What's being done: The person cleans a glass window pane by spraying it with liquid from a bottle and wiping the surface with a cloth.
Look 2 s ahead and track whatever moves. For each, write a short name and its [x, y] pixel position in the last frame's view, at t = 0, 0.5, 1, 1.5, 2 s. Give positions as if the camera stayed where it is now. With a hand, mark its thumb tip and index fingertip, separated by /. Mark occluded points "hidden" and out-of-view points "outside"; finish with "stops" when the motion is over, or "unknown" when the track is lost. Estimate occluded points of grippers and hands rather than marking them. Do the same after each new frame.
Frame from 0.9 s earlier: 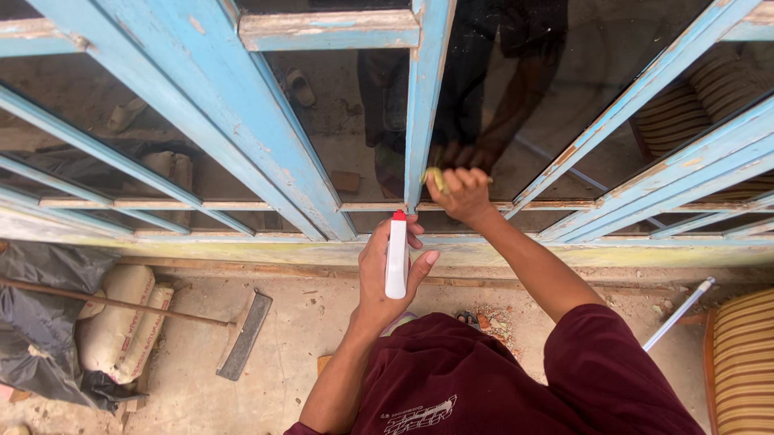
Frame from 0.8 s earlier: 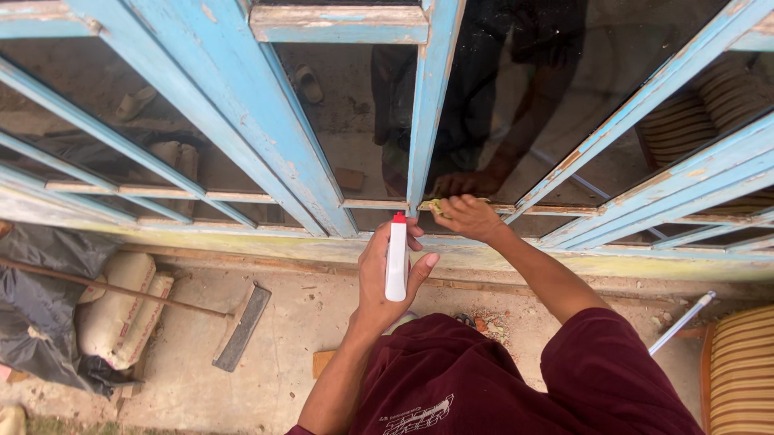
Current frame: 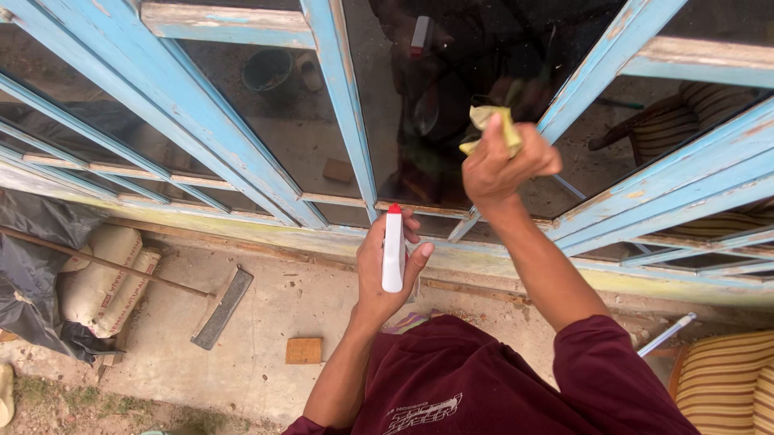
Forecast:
white spray bottle with red nozzle: [393, 250] [438, 272] [448, 298] [392, 313] [250, 208]
yellow cloth: [491, 129] [528, 112] [433, 145] [410, 214] [364, 243]
left hand: [433, 243]/[410, 213] [476, 259]/[444, 231] [486, 281]/[449, 255] [430, 294]/[395, 270] [283, 198]/[262, 187]
right hand: [491, 135]/[496, 128] [509, 117]/[523, 106] [440, 152]/[431, 142] [422, 221]/[411, 210] [359, 246]/[361, 234]

